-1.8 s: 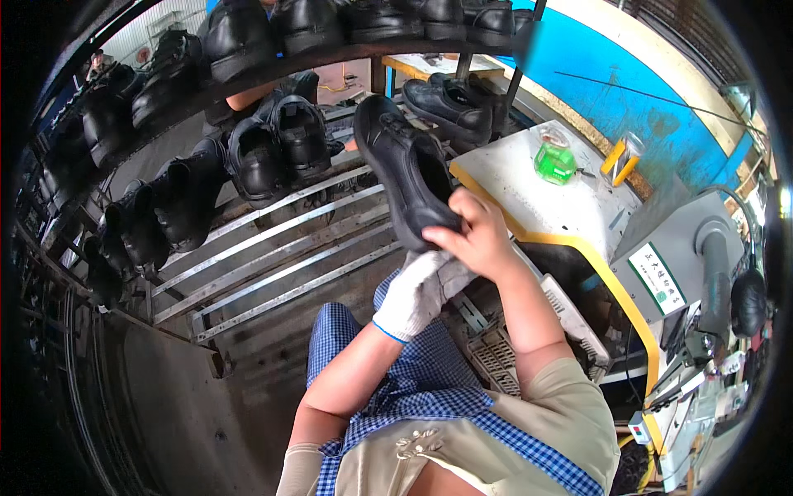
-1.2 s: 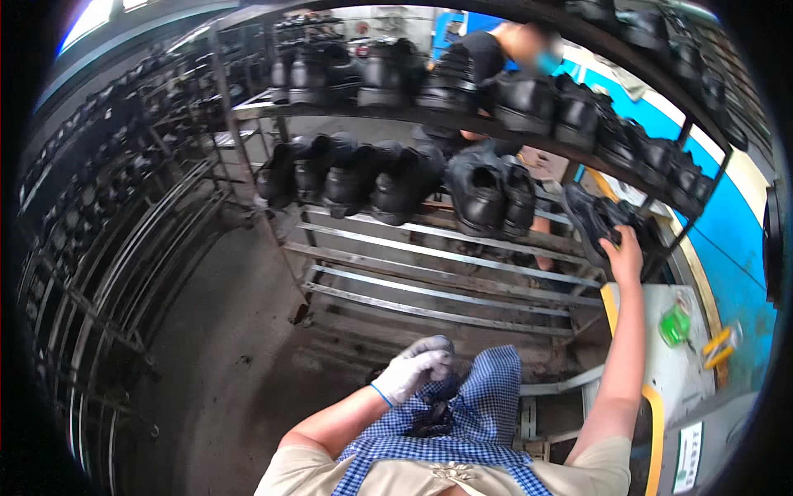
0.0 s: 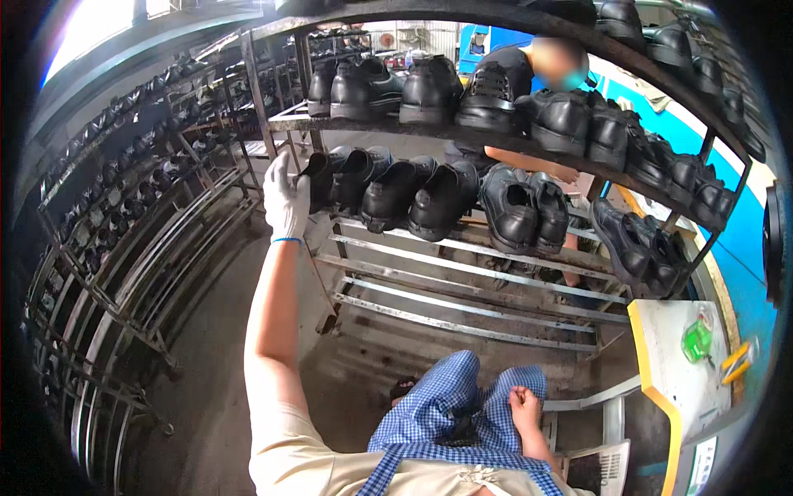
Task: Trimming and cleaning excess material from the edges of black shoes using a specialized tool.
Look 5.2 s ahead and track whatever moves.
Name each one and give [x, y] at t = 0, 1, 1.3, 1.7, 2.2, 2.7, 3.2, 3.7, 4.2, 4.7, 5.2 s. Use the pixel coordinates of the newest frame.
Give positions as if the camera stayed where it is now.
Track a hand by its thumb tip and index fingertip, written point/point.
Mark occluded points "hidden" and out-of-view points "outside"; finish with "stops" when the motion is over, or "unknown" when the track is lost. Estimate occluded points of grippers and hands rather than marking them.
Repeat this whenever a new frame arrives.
black leather shoe: [321, 87] [262, 251] [407, 362] [445, 372] [425, 365] [420, 367] [418, 368] [428, 387] [428, 365] [468, 371] [440, 367]
trimming knife with yellow handle: hidden hidden [458, 360] [498, 365] [467, 366] [465, 368] [464, 369] [474, 348] [491, 361] [526, 360] hidden
left hand: [299, 179]/[282, 154] [195, 280]/[214, 262] [362, 352]/[389, 349] [425, 369]/[449, 359] [441, 379]/[437, 361] [443, 382]/[440, 364] [445, 384]/[443, 366] [465, 397]/[461, 374] [477, 411]/[489, 386] [456, 375]/[470, 360] [463, 400]/[468, 378]
right hand: [511, 393]/[511, 391] [481, 376]/[480, 369] [429, 386]/[439, 342] [483, 381]/[484, 363] [475, 395]/[473, 369] [474, 397]/[472, 372] [468, 400]/[469, 372] [478, 379]/[479, 353] [484, 394]/[482, 365] [503, 371]/[506, 362] [552, 362]/[547, 365]

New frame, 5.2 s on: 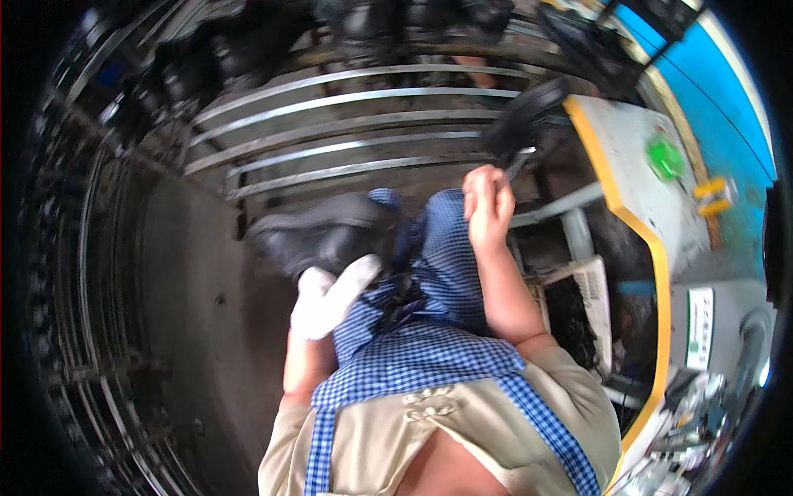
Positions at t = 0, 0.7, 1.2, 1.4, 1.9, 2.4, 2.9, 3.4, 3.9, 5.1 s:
black leather shoe: [527, 118] [527, 118] [527, 118] [527, 118] [319, 263] [257, 246] [391, 178] [561, 54] [554, 53] [554, 53]
black leather shoe: [325, 236] [303, 246] [296, 310] [306, 326] [289, 325] [283, 321] [346, 290] [338, 295] [335, 240] [386, 242]
trimming knife with yellow handle: hidden hidden hidden hidden [475, 194] [330, 233] [366, 217] [404, 200] [445, 183] [424, 191]
left hand: [367, 271]/[365, 236] [322, 263]/[317, 257] [290, 299]/[279, 303] [294, 304]/[278, 300] [317, 300]/[311, 300] [281, 291]/[279, 300] [365, 305]/[345, 278] [327, 290]/[313, 272] [350, 259]/[320, 224] [388, 224]/[368, 186]
right hand: [476, 182]/[471, 187] [451, 213]/[450, 218] [428, 192]/[425, 192] [431, 179]/[427, 179] [460, 199]/[456, 194] [337, 276]/[329, 248] [433, 254]/[421, 220] [588, 88]/[543, 80] [454, 176]/[417, 194] [437, 205]/[418, 179]

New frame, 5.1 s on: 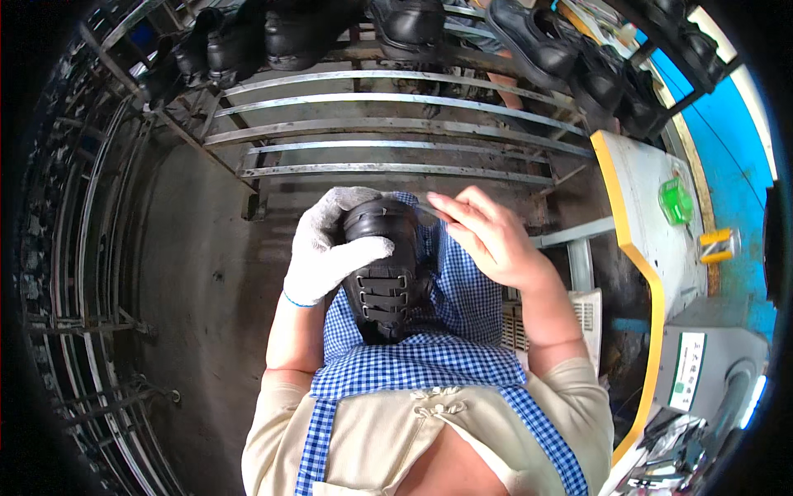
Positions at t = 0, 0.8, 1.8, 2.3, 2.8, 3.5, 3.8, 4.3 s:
black leather shoe: [384, 267] [397, 280] [392, 283] [393, 281] [400, 287] [334, 234] [368, 220] [342, 222]
trimming knife with yellow handle: [436, 212] [431, 237] [454, 245] [429, 245] [423, 279] [431, 217] [434, 193] [438, 157]
left hand: [390, 247]/[374, 198] [421, 267]/[407, 218] [408, 274]/[393, 225] [410, 270]/[393, 223] [426, 283]/[411, 232] [251, 195]/[271, 168] [264, 187]/[284, 168] [259, 265]/[282, 238]
right hand: [448, 230]/[432, 198] [435, 232]/[420, 221] [480, 260]/[449, 247] [444, 263]/[433, 233] [448, 256]/[449, 247] [435, 291]/[439, 226] [435, 267]/[445, 194] [414, 212]/[392, 145]

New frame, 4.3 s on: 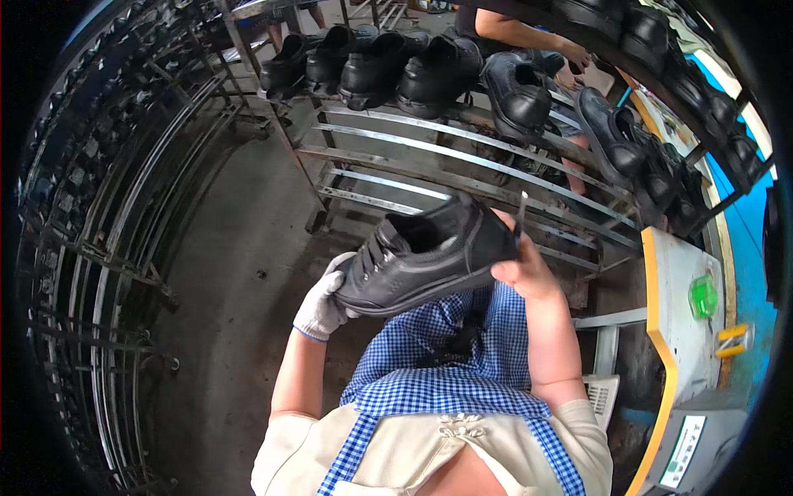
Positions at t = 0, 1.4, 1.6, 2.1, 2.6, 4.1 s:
black leather shoe: [424, 257] [405, 279] stops
trimming knife with yellow handle: [520, 221] [458, 283] [457, 284] [455, 279] [461, 275] [470, 279]
left hand: [334, 273]/[356, 256] [420, 287]/[424, 272] [419, 289]/[424, 275] [424, 281]/[430, 267] stops
right hand: [493, 262]/[483, 202] [476, 294]/[449, 277] [477, 295]/[449, 277] [472, 298]/[447, 274] [478, 289]/[451, 275] [486, 293]/[458, 277]

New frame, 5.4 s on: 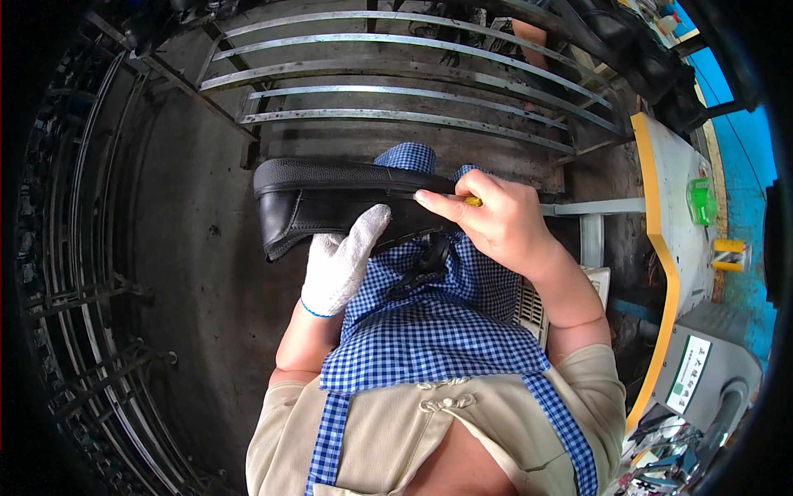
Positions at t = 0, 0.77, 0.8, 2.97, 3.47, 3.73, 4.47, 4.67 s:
trimming knife with yellow handle: [436, 197] [439, 200] [439, 202] [451, 237] [497, 253] [613, 306] [431, 286] [504, 274]
left hand: [382, 213]/[383, 192] [382, 217]/[383, 196] [382, 218]/[383, 196] [156, 24]/[173, 4] [393, 252]/[395, 227] [396, 241]/[399, 212] [417, 221]/[419, 212] [411, 208]/[412, 198]
right hand: [458, 209]/[422, 196] [458, 214]/[422, 200] [458, 215]/[423, 200] [440, 258]/[448, 221] [488, 258]/[490, 251] [590, 304]/[592, 303] [441, 291]/[436, 283] [502, 279]/[497, 276]

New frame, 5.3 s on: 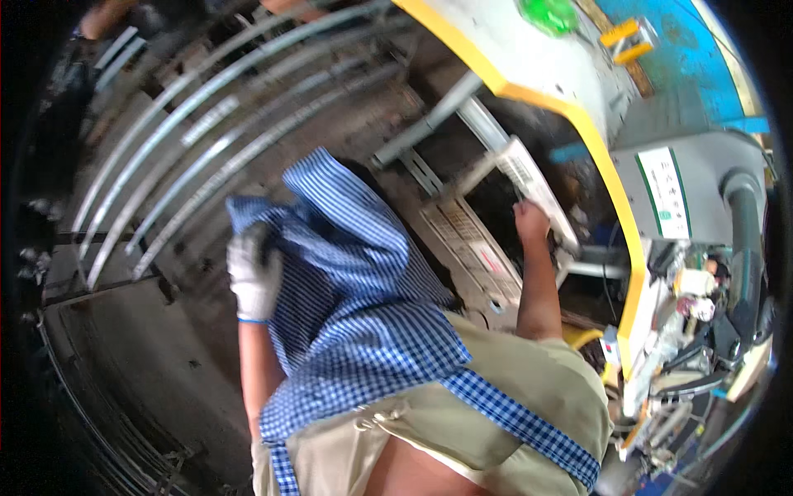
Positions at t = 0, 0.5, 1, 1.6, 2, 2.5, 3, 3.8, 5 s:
black leather shoe: hidden outside outside outside [287, 137] [249, 254] [217, 277] [244, 206] [211, 277]
trimming knife with yellow handle: hidden hidden outside outside hidden hidden hidden [283, 153] [255, 277]
left hand: [276, 254]/[268, 234] [327, 300]/[323, 287] [295, 292]/[294, 285] [279, 279]/[284, 268] [224, 158]/[262, 134] [221, 242]/[190, 193] [130, 298]/[139, 251] [206, 266]/[221, 250] [229, 277]/[213, 254]
right hand: [513, 207]/[521, 210] [381, 75]/[384, 61] outside outside [359, 218]/[387, 192] [323, 213]/[313, 201] [317, 302]/[259, 234] [263, 227]/[260, 155] [252, 268]/[226, 254]

